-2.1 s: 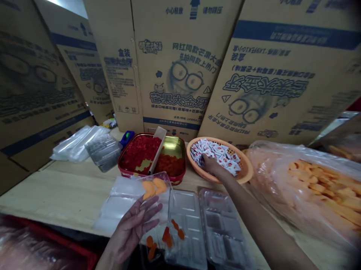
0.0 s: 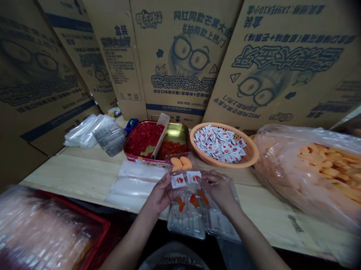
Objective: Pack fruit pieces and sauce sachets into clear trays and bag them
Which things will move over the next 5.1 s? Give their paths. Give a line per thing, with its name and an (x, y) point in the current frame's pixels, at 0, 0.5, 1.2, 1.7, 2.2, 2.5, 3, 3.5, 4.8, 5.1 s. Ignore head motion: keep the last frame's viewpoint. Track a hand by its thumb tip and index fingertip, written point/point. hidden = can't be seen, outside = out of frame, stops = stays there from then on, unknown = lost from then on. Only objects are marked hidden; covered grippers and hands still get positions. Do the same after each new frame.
clear compartment tray with fruit pieces: (187, 182) (170, 188) (150, 202) (144, 203) (156, 205) (157, 209) (168, 208) (196, 201) (205, 169) (199, 145)
clear plastic tray lid: (187, 210) (187, 210) (187, 210) (187, 203) (171, 206) (161, 208) (168, 208) (195, 201) (205, 170) (199, 145)
stack of clear trays: (224, 211) (221, 204) (239, 205) stops
clear plastic bag: (135, 186) (135, 186) (135, 186) (135, 186) (135, 186) (135, 186) (135, 186) (143, 191) (168, 193) (175, 191)
white and red sauce sachet: (179, 181) (161, 186) (140, 200) (134, 202) (149, 200) (150, 204) (157, 202) (187, 190) (199, 159) (196, 136)
white and red sauce sachet: (194, 177) (177, 181) (159, 193) (153, 194) (165, 196) (169, 197) (175, 199) (205, 197) (213, 175) (208, 153)
left hand: (171, 175)/(175, 169) (154, 181)/(159, 174) (132, 196)/(138, 187) (127, 198)/(132, 190) (139, 194)/(146, 188) (142, 195)/(150, 188) (154, 196)/(156, 184) (154, 179)/(155, 177) (156, 186)/(159, 189) (164, 194)/(158, 193)
right hand: (198, 176)/(199, 182) (207, 187)/(203, 178) (182, 177)/(181, 172) (187, 175)/(186, 171) (157, 163)/(163, 171) (145, 165)/(150, 165) (170, 187)/(169, 186) (201, 188)/(202, 184) (214, 164)/(215, 163) (215, 144)/(214, 142)

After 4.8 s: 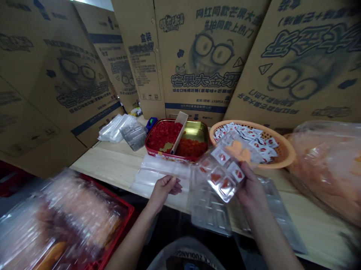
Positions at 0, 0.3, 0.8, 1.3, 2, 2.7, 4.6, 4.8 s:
clear compartment tray with fruit pieces: (227, 167) (221, 140) (213, 150) (196, 172) (180, 186) outside hidden hidden
clear plastic tray lid: (227, 167) (222, 140) (214, 150) (196, 173) (180, 188) outside hidden hidden
stack of clear trays: (276, 214) (276, 214) (276, 214) (276, 214) (276, 214) (276, 214) (292, 246) (299, 240)
clear plastic bag: (189, 184) (195, 183) (195, 189) (182, 206) (173, 214) (157, 241) hidden hidden
white and red sauce sachet: (221, 156) (218, 132) (205, 144) (187, 166) (168, 183) outside hidden hidden
white and red sauce sachet: (236, 173) (231, 149) (222, 157) (207, 174) (192, 192) outside hidden hidden
left hand: (177, 178)/(179, 182) (184, 186)/(178, 185) (181, 181)/(176, 182) (180, 177)/(179, 176) (163, 185)/(163, 177) (141, 226)/(146, 202) unknown
right hand: (238, 162)/(239, 160) (240, 139)/(239, 138) (228, 149)/(231, 144) (209, 162)/(207, 154) (189, 180)/(192, 158) (170, 224)/(174, 216) (251, 182)/(244, 174) (254, 177)/(248, 172)

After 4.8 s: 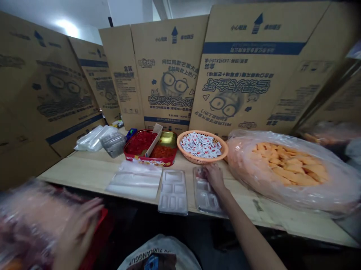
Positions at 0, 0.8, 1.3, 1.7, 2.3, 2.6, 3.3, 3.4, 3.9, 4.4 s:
clear compartment tray: hidden (206, 195) (207, 194) (206, 191) (209, 188) (206, 188) (208, 188) (207, 188) (205, 186) (195, 176)
stack of clear trays: (210, 192) (222, 175) stops
orange mango slice: hidden hidden hidden hidden hidden hidden hidden (210, 168) (200, 166) (188, 161)
right hand: (206, 170)/(203, 167) (200, 173)/(199, 172) (201, 172)/(199, 172) (203, 169)/(201, 169) (284, 171)/(285, 172) (275, 170)/(275, 172) unknown

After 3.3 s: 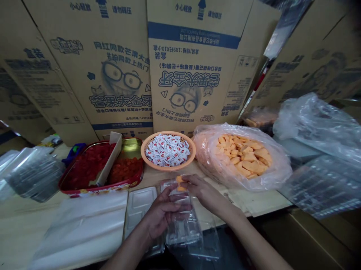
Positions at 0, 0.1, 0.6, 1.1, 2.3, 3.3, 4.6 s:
clear compartment tray: (180, 211) (180, 211) (177, 208) (164, 200) (78, 227) (69, 218) (63, 218)
orange mango slice: hidden (179, 183) (168, 182) (153, 182) (60, 213) (45, 209) (41, 207)
orange mango slice: hidden hidden hidden (170, 177) (75, 202) (60, 199) (56, 197)
small orange fruit pieces: hidden hidden hidden hidden hidden (89, 216) (83, 221)
left hand: (180, 207)/(177, 186) (179, 206)/(175, 186) (168, 206)/(164, 185) (150, 207)/(148, 184) (54, 242)/(58, 218) (46, 231)/(46, 215) (46, 225)/(43, 211)

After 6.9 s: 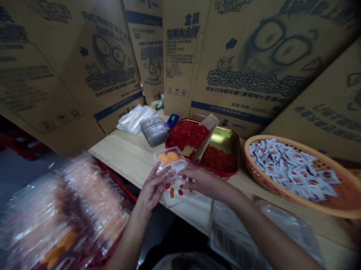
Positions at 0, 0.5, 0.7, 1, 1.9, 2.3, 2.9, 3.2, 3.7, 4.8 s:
clear compartment tray: (175, 177) (202, 198) (221, 203) (242, 210) (246, 212) (251, 218) (240, 210) (223, 205) (208, 204) (202, 207)
clear plastic tray lid: (234, 236) (234, 236) (234, 236) (234, 236) (234, 236) (234, 236) (234, 236) (234, 236) (234, 236) (248, 228)
stack of clear trays: (288, 236) (288, 236) (288, 236) (288, 236) (288, 236) (288, 236) (288, 236) (292, 257) outside outside
white and red sauce sachet: hidden hidden hidden (263, 175) (233, 202) (238, 206) (226, 201) (211, 198) (197, 198) (192, 201)
white and red sauce sachet: hidden hidden hidden hidden hidden (299, 175) (250, 203) (233, 200) (217, 199) (212, 202)
orange mango slice: (164, 159) (193, 171) (210, 175) (230, 178) (234, 181) (240, 185) (226, 180) (212, 178) (199, 178) (194, 180)
orange mango slice: (173, 157) (204, 171) (222, 176) (244, 181) (248, 184) (255, 189) (239, 182) (224, 179) (210, 178) (204, 182)
small orange fruit pieces: (190, 188) (222, 220) (246, 229) (268, 239) (273, 244) (280, 253) (268, 239) (246, 231) (229, 228) (221, 232)
small orange fruit pieces: (170, 190) (191, 213) (212, 219) (231, 222) (234, 226) (239, 231) (231, 226) (214, 223) (200, 222) (192, 224)
small red fruit pieces: (181, 190) (204, 218) (226, 226) (247, 232) (251, 236) (256, 243) (247, 233) (228, 228) (212, 227) (204, 230)
left hand: (166, 176)/(162, 162) (187, 191)/(185, 173) (206, 204)/(202, 176) (224, 216)/(222, 178) (230, 219)/(225, 180) (235, 224)/(230, 184) (226, 221)/(218, 180) (209, 216)/(203, 178) (193, 215)/(191, 179) (187, 217)/(186, 181)
right hand: (185, 186)/(178, 181) (277, 169)/(276, 166) (273, 169)/(273, 167) (268, 170)/(255, 168) (294, 185)/(291, 184) (305, 176)/(302, 177) (263, 207)/(263, 207) (269, 220)/(262, 205) (239, 199)/(233, 189) (264, 193)/(255, 195)

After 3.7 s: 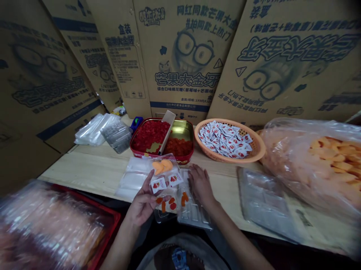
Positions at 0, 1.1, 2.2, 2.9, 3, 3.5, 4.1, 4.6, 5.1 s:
clear compartment tray: (168, 186) (164, 191) (192, 198) (209, 191) (207, 192) (199, 197) (229, 157) (220, 140) (212, 152)
clear plastic tray lid: (195, 199) (199, 193) (192, 198) (209, 191) (207, 192) (200, 197) (231, 157) (224, 140) (214, 152)
clear plastic bag: (135, 178) (135, 178) (135, 178) (135, 178) (153, 185) (178, 207) (197, 184) (211, 187) (207, 197)
white and red sauce sachet: (159, 184) (155, 189) (181, 189) (202, 179) (199, 180) (189, 189) (220, 146) (210, 132) (205, 144)
white and red sauce sachet: (174, 179) (172, 184) (199, 192) (219, 189) (216, 191) (209, 195) (236, 163) (221, 148) (221, 158)
orange mango slice: (158, 167) (156, 171) (181, 170) (207, 164) (205, 164) (193, 165) (236, 138) (232, 125) (222, 131)
orange mango slice: (167, 164) (164, 170) (191, 171) (218, 169) (215, 168) (205, 168) (246, 146) (241, 134) (234, 140)
small orange fruit pieces: (184, 199) (180, 205) (206, 216) (218, 213) (215, 215) (213, 223) (227, 180) (218, 177) (209, 174)
small orange fruit pieces: (162, 203) (157, 208) (180, 210) (195, 197) (192, 200) (186, 216) (189, 173) (190, 144) (192, 157)
small red fruit pieces: (172, 203) (167, 209) (191, 215) (206, 207) (203, 209) (200, 222) (216, 170) (199, 153) (200, 167)
left hand: (155, 199)/(152, 170) (151, 204)/(150, 174) (174, 181)/(175, 170) (158, 176)/(161, 172) (160, 175)/(162, 169) (181, 186)/(179, 171) (179, 182)/(173, 182) (183, 188)/(175, 185) (176, 178)/(173, 181)
right hand: (195, 174)/(192, 168) (205, 163)/(203, 167) (194, 181)/(190, 179) (217, 179)/(217, 176) (214, 179)/(215, 177) (205, 181)/(201, 175) (238, 152)/(237, 151) (231, 140)/(235, 134) (226, 148)/(227, 143)

